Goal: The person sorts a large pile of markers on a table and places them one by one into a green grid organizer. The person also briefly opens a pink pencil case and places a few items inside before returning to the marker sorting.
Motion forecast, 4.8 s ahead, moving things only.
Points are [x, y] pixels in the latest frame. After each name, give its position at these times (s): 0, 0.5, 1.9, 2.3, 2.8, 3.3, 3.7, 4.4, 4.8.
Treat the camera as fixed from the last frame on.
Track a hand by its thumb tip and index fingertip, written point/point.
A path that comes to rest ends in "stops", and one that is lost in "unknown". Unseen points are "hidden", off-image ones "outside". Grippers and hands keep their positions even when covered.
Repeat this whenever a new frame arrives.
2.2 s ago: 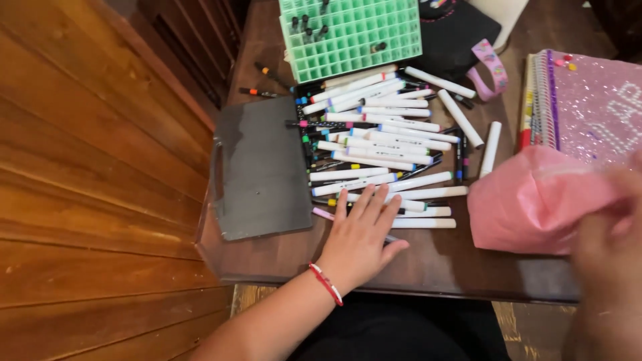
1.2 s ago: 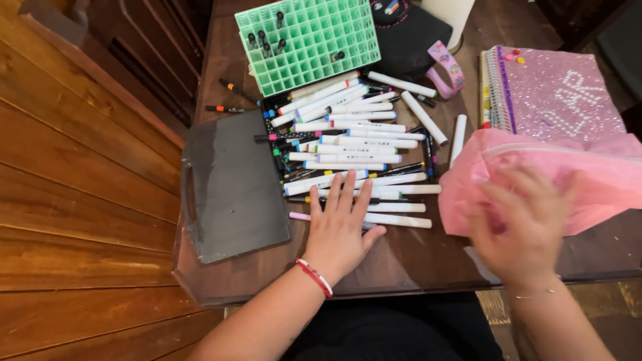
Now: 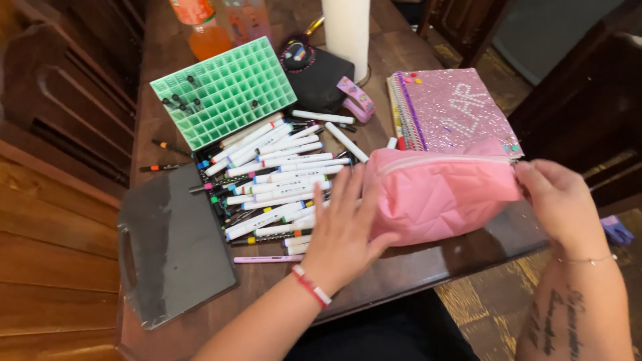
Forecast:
pink pencil case: [443, 193] [417, 184] [444, 192] [440, 193] [438, 196] [440, 195] [431, 194] [440, 191] [442, 194]
white marker with dark red cap: hidden hidden hidden hidden hidden [436, 205] [291, 130] [245, 120] [246, 118]
left hand: [398, 237]/[380, 181] [508, 166]/[501, 163] [434, 234]/[421, 216] [425, 219]/[408, 216] [419, 214]/[410, 208] [425, 209]/[428, 189] [266, 139]/[267, 134] [238, 123]/[239, 120] [241, 114]/[246, 120]
right hand: [520, 167]/[527, 193] [511, 163]/[516, 182] [458, 220]/[482, 211] [457, 224]/[465, 166] [459, 221]/[467, 177] [466, 210]/[448, 198] [448, 208]/[445, 195] [395, 233]/[382, 243] [373, 233]/[364, 234]

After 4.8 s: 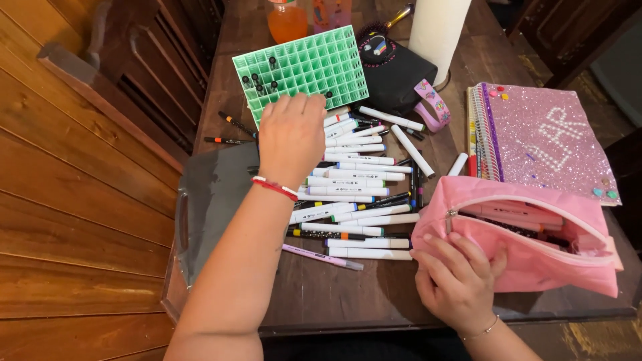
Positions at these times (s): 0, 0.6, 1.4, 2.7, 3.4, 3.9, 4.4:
bunch of black markers: [261, 82] [273, 73] [307, 76] [401, 145] stops
white marker with lavender cap: hidden hidden hidden hidden [271, 73] [309, 40] [316, 48]
white marker with pale pink cap: hidden hidden hidden hidden [247, 40] [300, 7] [310, 17]
white marker with lime green cap: hidden hidden hidden hidden [267, 86] [302, 54] [310, 61]
left hand: [315, 107]/[319, 115] [295, 76]/[269, 42] [310, 25]/[287, 59] [359, 199]/[361, 185] [280, 87]/[282, 79] [311, 60]/[312, 47] [318, 63]/[320, 53]
right hand: [425, 257]/[416, 256] [426, 257]/[418, 257] [429, 254]/[420, 254] [389, 273]/[378, 272] [303, 281]/[289, 267] [318, 278]/[302, 261] [322, 276]/[307, 258]

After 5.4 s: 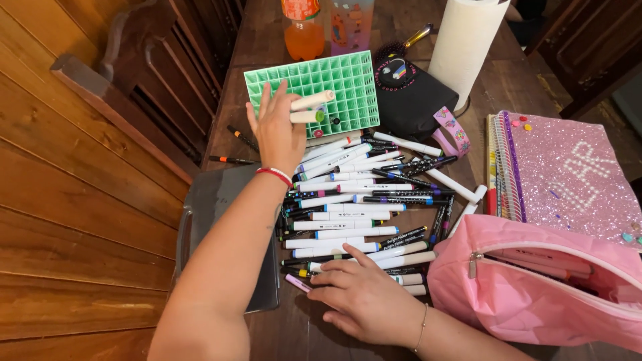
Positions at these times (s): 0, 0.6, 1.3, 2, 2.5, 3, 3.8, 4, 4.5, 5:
white marker with pale pink cap: [312, 100] [289, 81] [287, 104] stops
white marker with lime green cap: [306, 117] [275, 92] [268, 84] hidden hidden [291, 115] stops
bunch of white markers with blue, green and brown caps: hidden hidden hidden hidden hidden [355, 225] [325, 160] [294, 151] [294, 42] [307, 41]
thin lilac pen: [299, 284] [299, 284] [299, 284] [299, 284] [313, 289] [315, 303] stops
left hand: [299, 116]/[302, 103] [298, 95]/[299, 102] [298, 96]/[287, 85] [328, 109]/[312, 76] [325, 144]/[331, 140] [332, 242]/[340, 228] [331, 191]/[329, 170] [307, 159]/[306, 143] [306, 51]/[294, 17] [315, 59]/[321, 30]
right hand: [325, 316]/[310, 297] [324, 319]/[309, 299] [324, 322]/[308, 302] [326, 321]/[310, 302] [331, 301]/[318, 278] [331, 295]/[322, 277] [327, 280]/[322, 270] [320, 291]/[315, 278] [316, 313]/[308, 296] [318, 314]/[308, 297]

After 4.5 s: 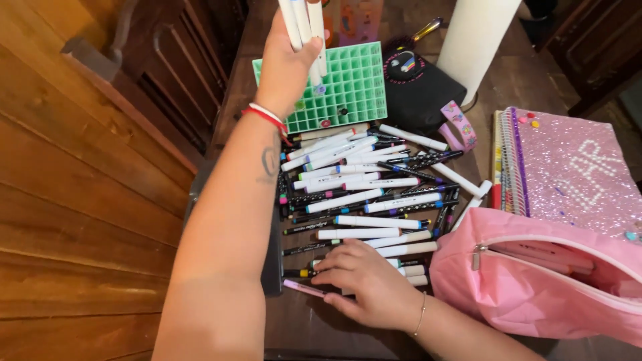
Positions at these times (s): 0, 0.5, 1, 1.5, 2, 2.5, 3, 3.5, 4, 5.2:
bunch of white markers with blue, green and brown caps: [306, 30] [318, 30] [325, 48] [313, 46] [309, 61] [303, 72] [309, 78] stops
left hand: [317, 40]/[307, 4] [326, 48]/[333, 18] [329, 69]/[330, 61] [322, 72]/[323, 63] [324, 67]/[314, 55] [314, 65]/[300, 52] [311, 69]/[293, 56] [340, 166]/[345, 148] [353, 163]/[356, 163] [351, 160]/[362, 147]

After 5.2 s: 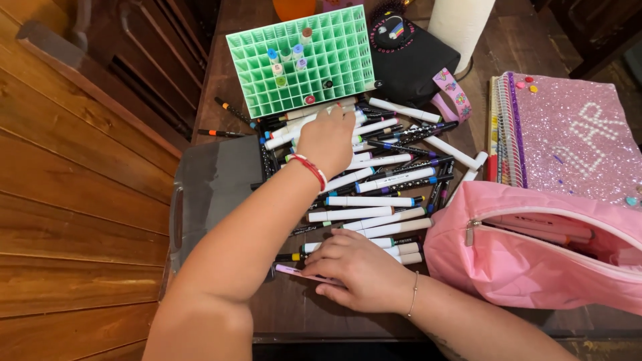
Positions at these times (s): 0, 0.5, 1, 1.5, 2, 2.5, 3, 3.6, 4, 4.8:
white marker with pink cap: [376, 126] [376, 128] [369, 86] [341, 86] [317, 87] stops
white marker with mint cap: hidden [351, 143] [320, 116] [310, 84] [279, 44] [293, 85] [293, 93] stops
white marker with purple cap: hidden hidden hidden hidden hidden hidden hidden hidden [362, 141] [386, 118]
white marker with navy cap: hidden hidden hidden hidden hidden hidden hidden hidden [360, 118] [342, 119]
white marker with red cap: hidden hidden hidden hidden hidden hidden hidden [337, 125] [337, 122] [321, 129]
left hand: [338, 141]/[349, 125] [361, 148]/[351, 140] [343, 108]/[337, 114] [318, 80]/[322, 84] [292, 38]/[280, 33] [307, 84]/[293, 83] [316, 130]/[295, 144] [314, 139]/[316, 131] [311, 143]/[318, 127] [320, 146]/[318, 131]
right hand: [314, 291]/[300, 275] [313, 291]/[301, 276] [314, 292]/[301, 275] [312, 291]/[299, 276] [313, 290]/[300, 275] [312, 290]/[301, 274] [313, 290]/[300, 275] [312, 290]/[300, 275] [320, 261]/[312, 246] [397, 92]/[381, 112]

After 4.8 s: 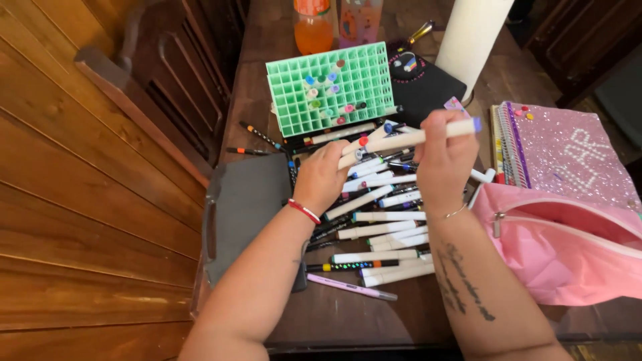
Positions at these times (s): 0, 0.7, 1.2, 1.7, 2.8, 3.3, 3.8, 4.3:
white marker with purple cap: [426, 134] [387, 84] [372, 91] stops
white marker with navy cap: [373, 137] [344, 123] [341, 120] [371, 83] hidden hidden [350, 95] [350, 95]
white marker with red cap: [353, 146] [324, 132] [321, 130] [319, 128] [358, 87] [341, 95] stops
white marker with grey cap: [348, 159] [327, 149] [325, 146] [321, 146] [325, 147] [325, 148] [326, 150] [369, 97]
left hand: [352, 162]/[350, 148] [331, 145]/[329, 139] [329, 143]/[328, 137] [327, 142]/[325, 139] [331, 148]/[332, 139] [329, 149]/[331, 141] [332, 148]/[328, 143] [329, 146]/[315, 149]
right hand: [436, 113]/[419, 130] [378, 79]/[384, 83] [372, 103]/[378, 77] [384, 73]/[384, 70] [381, 76]/[378, 75] [347, 92]/[352, 89] [326, 131]/[329, 131] [400, 79]/[393, 83]

